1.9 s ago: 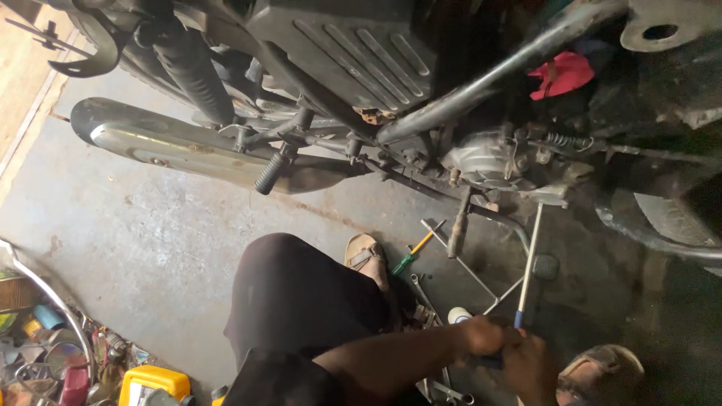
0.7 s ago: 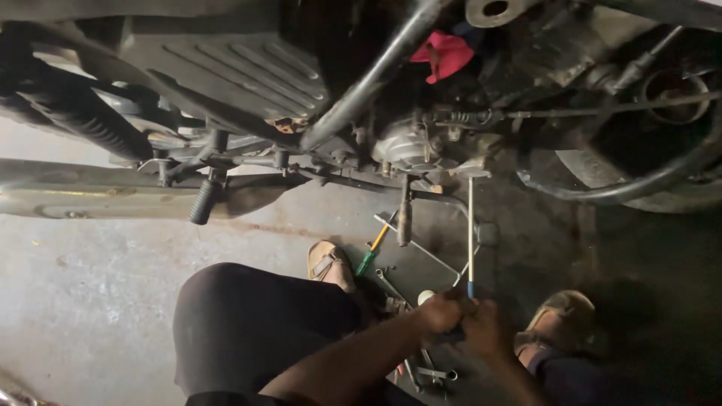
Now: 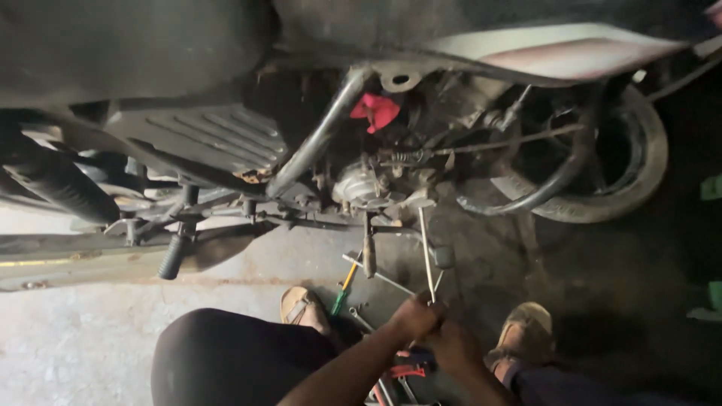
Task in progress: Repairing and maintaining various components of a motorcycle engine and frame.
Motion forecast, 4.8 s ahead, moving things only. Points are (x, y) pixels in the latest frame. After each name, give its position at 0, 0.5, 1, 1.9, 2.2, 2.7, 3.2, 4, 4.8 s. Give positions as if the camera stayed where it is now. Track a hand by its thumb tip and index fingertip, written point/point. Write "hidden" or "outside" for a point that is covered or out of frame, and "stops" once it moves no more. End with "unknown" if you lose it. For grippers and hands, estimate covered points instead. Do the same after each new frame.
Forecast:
blue T-handle socket wrench: (430, 276) (415, 287) (415, 275) (416, 289) (415, 293) (408, 290) (421, 290) (418, 290) (414, 290)
left hand: (443, 315)/(440, 316) (424, 310)/(421, 311) (420, 286)/(417, 291) (411, 384)/(406, 375) (411, 384)/(404, 380) (417, 380)/(409, 366) (430, 390)/(410, 336) (407, 268)/(421, 267) (422, 270)/(429, 270)
right hand: (425, 332)/(433, 333) (423, 365)/(425, 353) (414, 352)/(404, 344) (408, 365)/(396, 340) (419, 373)/(412, 359) (413, 365)/(418, 363) (418, 325)/(410, 333) (418, 328)/(425, 329) (414, 336)/(407, 343)

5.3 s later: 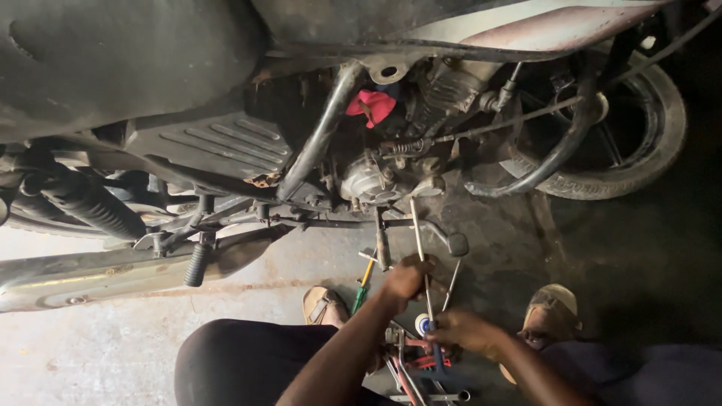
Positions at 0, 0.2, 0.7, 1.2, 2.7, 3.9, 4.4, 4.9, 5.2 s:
blue T-handle socket wrench: (428, 289) (429, 290) (429, 293) (435, 298) (485, 297) stops
white squeeze bottle with blue nozzle: (424, 324) (424, 324) (424, 324) (424, 324) (424, 324) (424, 324) (414, 329) (406, 333) (440, 279)
small metal bolt: hidden hidden hidden hidden (379, 235) (390, 257) (398, 235) (400, 233) (411, 238)
left hand: (431, 266)/(439, 263) (432, 262)/(441, 260) (427, 254)/(435, 251) (417, 218)/(421, 213) (380, 245)/(373, 239) (384, 263)/(383, 257) (395, 247)/(387, 233) (396, 245)/(391, 236) (405, 249)/(404, 232)
right hand: (425, 335)/(427, 342) (418, 338)/(420, 349) (416, 344)/(413, 350) (428, 345)/(430, 344) (398, 392)/(391, 360) (428, 362)/(427, 353) (414, 330)/(419, 311) (404, 336)/(410, 328) (461, 278)/(435, 274)

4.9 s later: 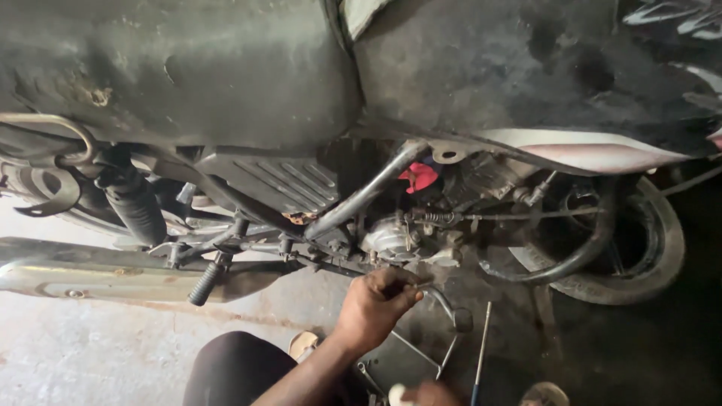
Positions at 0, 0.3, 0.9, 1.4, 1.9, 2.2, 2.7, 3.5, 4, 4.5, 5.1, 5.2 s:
white squeeze bottle with blue nozzle: (400, 396) (449, 341) (558, 322) (553, 327) (568, 323) (560, 325) (555, 322) (536, 323) (546, 323) (536, 323) (413, 375) (406, 382)
small metal bolt: (423, 285) (434, 292) (468, 339) (470, 336) (473, 335) (470, 333) (471, 331) (456, 330) (460, 333) (453, 327) (441, 289) (439, 294)
left hand: (419, 296)/(415, 286) (427, 300)/(428, 285) (463, 348)/(458, 335) (466, 348)/(462, 333) (465, 345)/(459, 332) (465, 341)/(454, 335) (463, 336)/(456, 333) (455, 323)/(447, 349) (451, 320)/(441, 351) (444, 314)/(440, 346) (432, 293)/(435, 311) (432, 297)/(433, 304)
right hand: (398, 398)/(404, 392) (470, 343)/(444, 335) (548, 347)/(555, 295) (531, 355)/(537, 304) (545, 349)/(554, 300) (537, 350)/(549, 299) (530, 348)/(540, 300) (512, 350)/(526, 301) (523, 351)/(534, 304) (511, 351)/(531, 300) (411, 390)/(427, 380) (406, 398)/(422, 377)

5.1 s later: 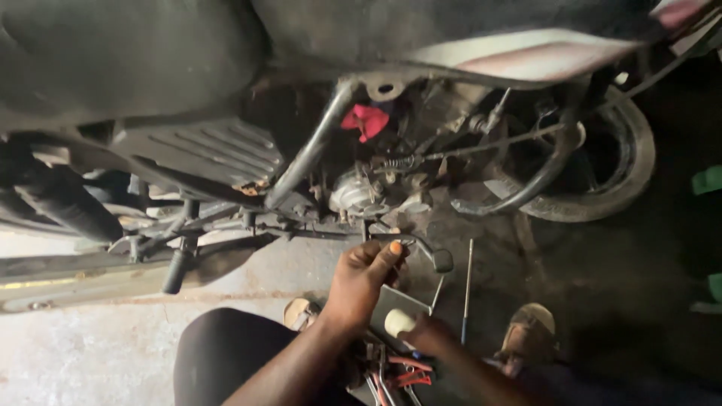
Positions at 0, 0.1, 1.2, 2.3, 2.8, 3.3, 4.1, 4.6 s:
blue T-handle socket wrench: (467, 300) (467, 300) (467, 300) (467, 300) (467, 300) (469, 289) (452, 339) (421, 310)
white squeeze bottle with blue nozzle: (399, 324) (394, 330) (405, 339) stops
small metal bolt: (406, 242) (405, 248) (401, 216) hidden hidden hidden hidden hidden
left hand: (396, 248)/(402, 266) (397, 252)/(400, 259) (404, 224)/(404, 223) (411, 228)/(384, 234) (390, 261)/(379, 264) (385, 283)/(373, 270) (401, 227)/(393, 231) (403, 221)/(399, 227)
right hand: (399, 338)/(414, 326) (397, 346)/(409, 324) (518, 317)/(530, 286) (423, 404)/(414, 373) unknown

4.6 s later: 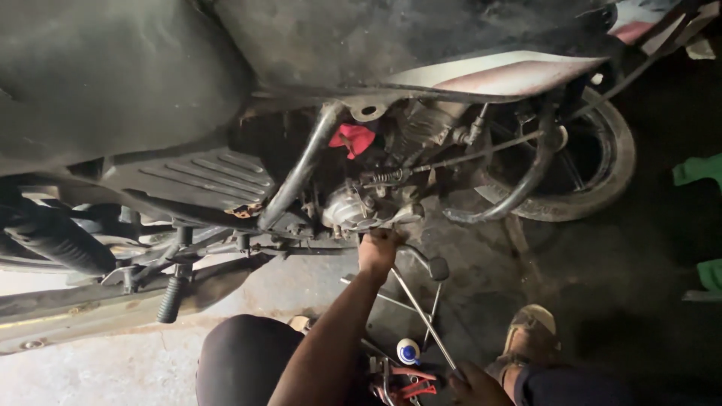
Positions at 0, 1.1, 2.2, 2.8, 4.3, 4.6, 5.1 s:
blue T-handle socket wrench: (424, 320) (421, 306) (418, 324) (419, 328) (422, 321) (425, 323) (429, 322)
left hand: (400, 234)/(396, 239) (397, 227)/(401, 232) (418, 309)/(415, 320) (423, 311)/(421, 319) (423, 294)/(423, 308) (425, 294)/(425, 307) (427, 291)/(429, 303)
right hand: (453, 383)/(454, 373) (431, 357)/(431, 356) (419, 359)/(414, 357) (421, 362)/(418, 353) (420, 361)/(425, 359) (424, 363)/(432, 362) (424, 367)/(436, 363)

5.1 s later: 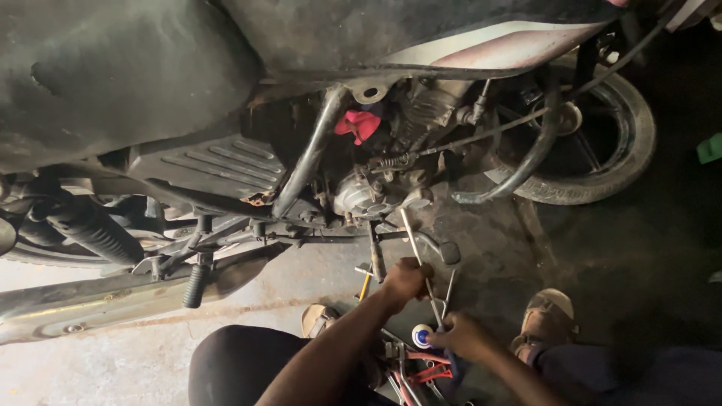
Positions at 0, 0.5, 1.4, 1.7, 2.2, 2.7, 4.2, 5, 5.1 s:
blue T-handle socket wrench: (431, 295) (422, 297) (427, 294) (427, 293) (424, 296) (422, 293) (424, 298) (430, 305) (425, 311)
left hand: (429, 267)/(431, 279) (426, 263)/(430, 276) (424, 254)/(428, 268) (424, 254)/(429, 268) (421, 250)/(425, 264) (420, 248)/(422, 261) (440, 388)/(434, 390) (436, 298)/(435, 300) (432, 311)/(428, 302)
right hand: (428, 340)/(440, 337) (422, 337)/(429, 338) (426, 337)/(437, 337) (427, 335)/(440, 338) (433, 361)/(449, 350) (411, 375)/(444, 339) (429, 341)/(440, 349) (430, 360)/(420, 363) (427, 373)/(420, 366)

